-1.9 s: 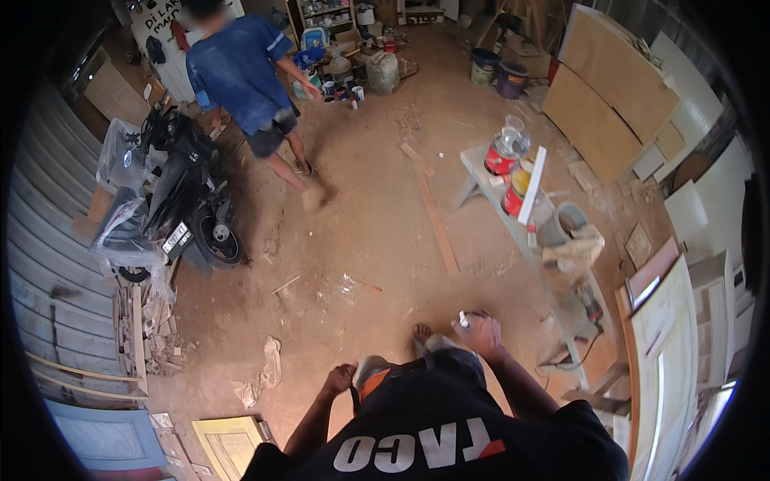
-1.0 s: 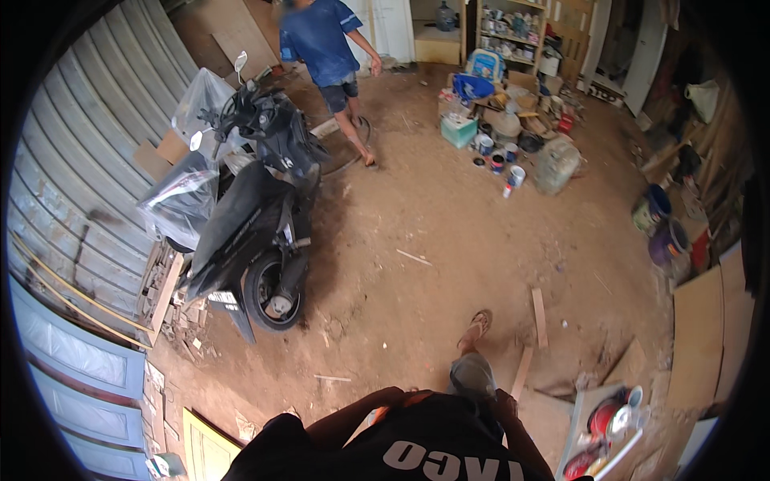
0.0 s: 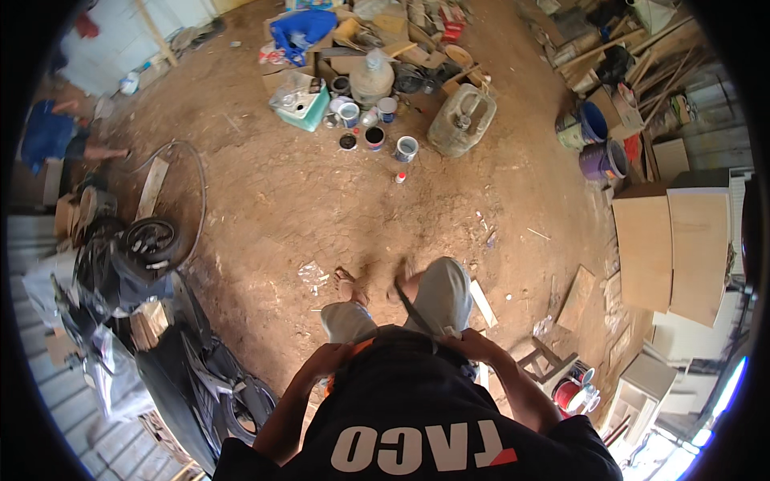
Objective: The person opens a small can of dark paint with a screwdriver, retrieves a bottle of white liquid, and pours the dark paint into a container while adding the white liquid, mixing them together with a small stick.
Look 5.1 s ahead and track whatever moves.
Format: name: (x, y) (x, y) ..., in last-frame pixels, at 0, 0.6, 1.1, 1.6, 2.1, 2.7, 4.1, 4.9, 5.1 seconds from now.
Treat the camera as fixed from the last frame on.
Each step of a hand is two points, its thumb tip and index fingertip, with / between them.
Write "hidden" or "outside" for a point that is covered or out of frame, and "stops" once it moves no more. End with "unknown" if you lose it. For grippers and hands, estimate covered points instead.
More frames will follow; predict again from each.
white-tipped stirring stick: (452, 333) (414, 124) (376, 122) (376, 129) (369, 133) (368, 132) stops
small white plastic bottle: (401, 177) (401, 177) (401, 177) (401, 177) (401, 177) (402, 182) (348, 152) (385, 124) (382, 123)
red bottle cap: (402, 176) (402, 176) (402, 176) (402, 176) (402, 176) (401, 178) (345, 144) (376, 107) (374, 107)
left hand: (351, 347)/(349, 356) (367, 234)/(362, 243) (383, 145)/(363, 129) (381, 150)/(364, 136) (379, 152)/(355, 139) (407, 188)/(401, 174) (351, 149)/(346, 146) (327, 141)/(325, 137) (334, 141)/(330, 136)
right hand: (443, 342)/(452, 352) (405, 117)/(409, 115) (367, 118)/(371, 123) (366, 126)/(369, 132) (358, 133)/(361, 138) (358, 132)/(362, 137) (353, 162)/(347, 144) (375, 136)/(378, 120) (375, 128)/(382, 111)

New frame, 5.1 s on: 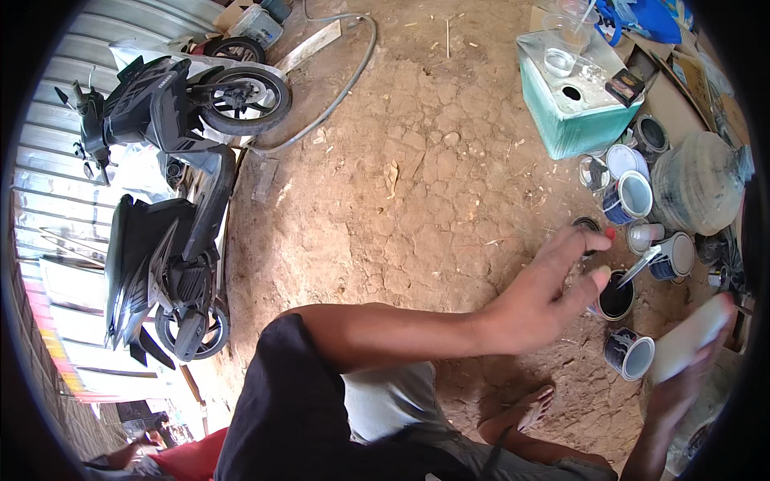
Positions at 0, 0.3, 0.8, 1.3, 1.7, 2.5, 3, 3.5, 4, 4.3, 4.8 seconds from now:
open can of dark paint with red label: (610, 295) (610, 295) (610, 295) (610, 295) (610, 295) (604, 287) (602, 288) (605, 306) (628, 378) (632, 406) (643, 392)
white-tipped stirring stick: (638, 267) (638, 267) (638, 267) (638, 267) (638, 267) (638, 267) (638, 267) (647, 275) (686, 356) (681, 397) (683, 373)
small white plastic bottle: (689, 340) (718, 340) (621, 395) (613, 399) (597, 370) (565, 312) (566, 320) (552, 332) (543, 327) (556, 344) (563, 345)
red bottle cap: (725, 304) (704, 332) (659, 377) (649, 377) (625, 368) (588, 307) (589, 318) (574, 332) (558, 321) (571, 337) (576, 335)
left hand: (597, 279)/(601, 244) (590, 288)/(596, 253) (582, 298)/(587, 275) (576, 312)/(584, 294) (582, 386)/(606, 331) (571, 340)/(576, 302) (571, 348)/(576, 312) (557, 359)/(564, 326) (537, 355)/(544, 305) (543, 367)/(549, 313) (550, 368)/(550, 309)
right hand: (677, 346)/(713, 315) (680, 353)/(727, 333) (643, 377)/(680, 335) (602, 397)/(652, 338) (556, 394)/(595, 337) (585, 308)/(619, 265) (586, 310)/(615, 265) (586, 329)/(625, 281) (609, 407)/(662, 364) (611, 427)/(662, 395) (624, 410)/(664, 380)

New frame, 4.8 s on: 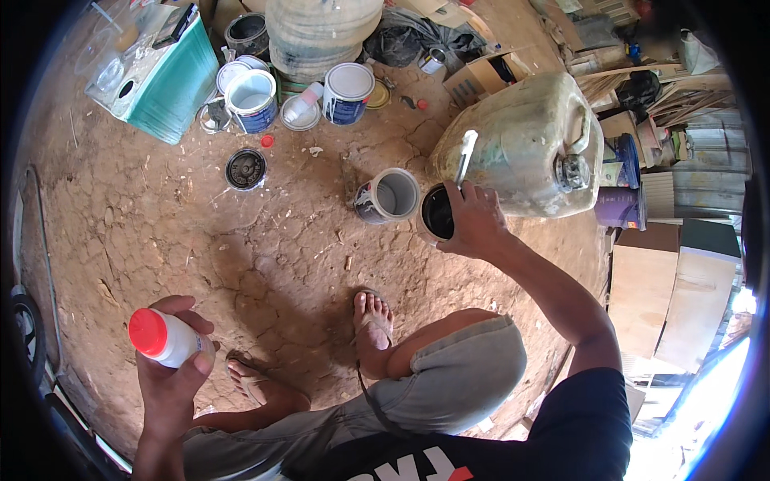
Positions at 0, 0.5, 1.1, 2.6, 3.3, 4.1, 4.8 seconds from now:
open can of dark paint with red label: (443, 213) (426, 200) (417, 198) (429, 201) (428, 203) (265, 198) (188, 247)
white-tipped stirring stick: (464, 159) (433, 141) (413, 139) (445, 140) (448, 135) (246, 115) hidden
small white plastic bottle: (172, 340) (172, 338) (169, 339) (172, 333) (166, 337) (157, 316) (193, 298)
red bottle cap: (148, 331) (151, 332) (150, 337) (154, 326) (147, 330) (140, 308) (186, 286)
left hand: (210, 359)/(183, 298) (213, 359)/(188, 295) (211, 363)/(187, 296) (213, 359)/(190, 289) (208, 364)/(185, 293) (195, 335)/(169, 285) (228, 312)/(212, 286)
right hand: (445, 243)/(453, 183) (442, 231)/(440, 172) (446, 227)/(434, 171) (455, 233)/(449, 167) (461, 235)/(454, 163) (328, 217)/(329, 141) (286, 164)/(292, 139)

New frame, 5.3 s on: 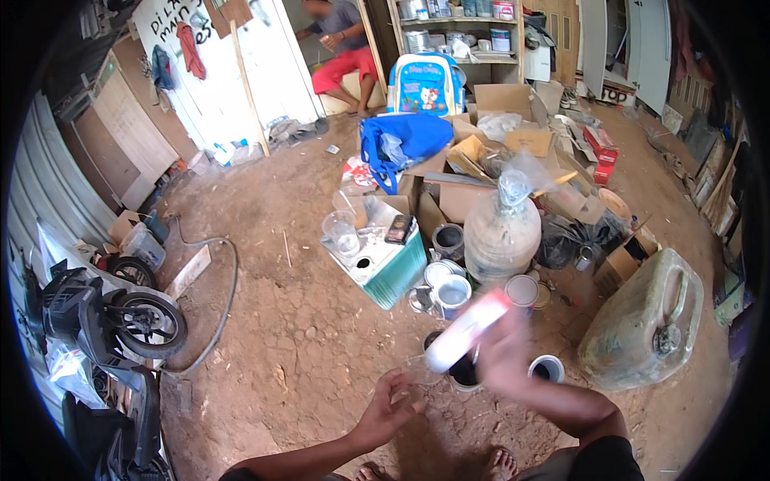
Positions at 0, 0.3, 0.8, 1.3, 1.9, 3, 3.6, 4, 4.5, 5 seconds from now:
small white plastic bottle: (464, 333) (506, 376) (465, 446) (431, 471) (502, 404) (486, 400) (495, 362) (422, 436) (425, 404) (429, 411)
red bottle cap: (498, 301) (555, 326) (499, 417) (451, 460) (542, 360) (525, 357) (538, 321) (436, 423) (447, 384) (462, 369)
left hand: (415, 406)/(402, 376) (400, 391)/(401, 375) (402, 395)/(410, 385) (409, 404)/(420, 396) (412, 409)/(424, 403) (415, 414)/(426, 410) (427, 414)/(439, 408) (411, 416)/(440, 409) (431, 426)/(417, 402) (425, 438)/(437, 415)
right hand: (470, 341)/(475, 309) (537, 381)/(488, 329) (502, 450)/(479, 388) (489, 457)/(474, 435) (481, 423)/(466, 416) (454, 445)/(437, 428) (492, 396)/(473, 381) (441, 429)/(425, 406) (445, 386)/(442, 378) (472, 368)/(455, 366)

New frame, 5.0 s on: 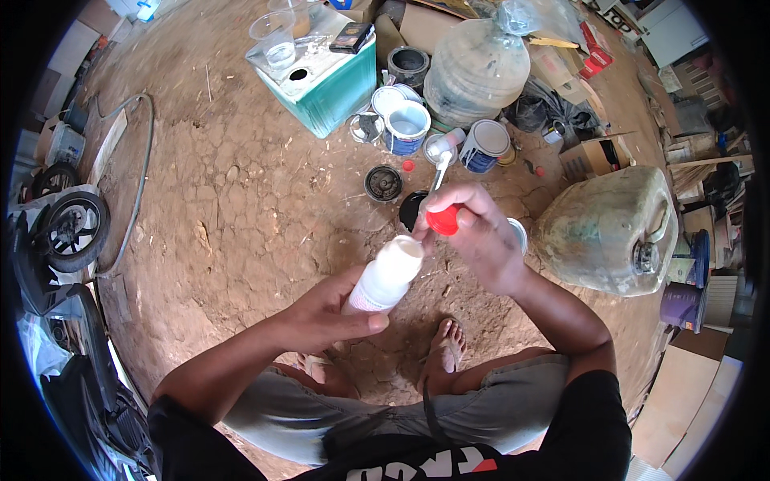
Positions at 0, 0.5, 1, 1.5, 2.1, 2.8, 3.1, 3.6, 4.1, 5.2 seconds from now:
small white plastic bottle: (384, 279) (375, 277) (373, 293) (384, 310) (436, 262) (453, 251) (455, 245) (462, 236) (450, 221) (448, 223)
left hand: (384, 321)/(393, 283) (382, 311)/(380, 269) (383, 321)/(386, 291) (388, 328)/(389, 295) (446, 265)/(440, 253) (464, 249)/(456, 245) (464, 240)/(459, 240) (476, 228)/(469, 225) (471, 219)/(466, 216) (495, 264)/(483, 254)
right hand: (462, 219)/(432, 212) (408, 291)/(410, 270) (398, 310)/(395, 287) (403, 323)/(413, 304) (443, 275)/(447, 268) (439, 237)/(446, 226) (435, 232)/(440, 219) (447, 233)/(444, 214) (440, 223)/(437, 208) (438, 226)/(430, 212)

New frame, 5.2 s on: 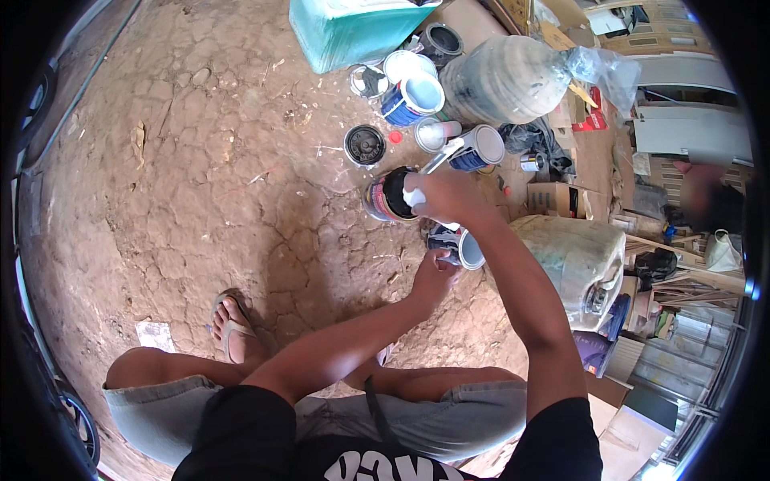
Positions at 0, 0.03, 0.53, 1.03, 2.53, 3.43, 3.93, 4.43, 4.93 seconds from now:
white-tipped stirring stick: (439, 158) (439, 158) (439, 158) (439, 158) (436, 179) (437, 191) (429, 190) stops
small white plastic bottle: (433, 209) (434, 208) (427, 213) (450, 224) (441, 165) stops
left hand: (462, 265)/(448, 251) (461, 266)/(448, 251) (454, 274)/(444, 262) (415, 284)/(412, 279) (350, 386)/(360, 343) (329, 412)/(344, 372) (327, 395)/(340, 363) (321, 393)/(338, 365) (316, 397)/(339, 370)
right hand: (421, 210)/(416, 191) (421, 211)/(415, 193) (419, 215)/(417, 196) (436, 238)/(446, 229) (411, 184)/(416, 185) (414, 187)/(412, 186) (405, 189)/(404, 183) (404, 185)/(406, 183) (401, 193)/(402, 189)

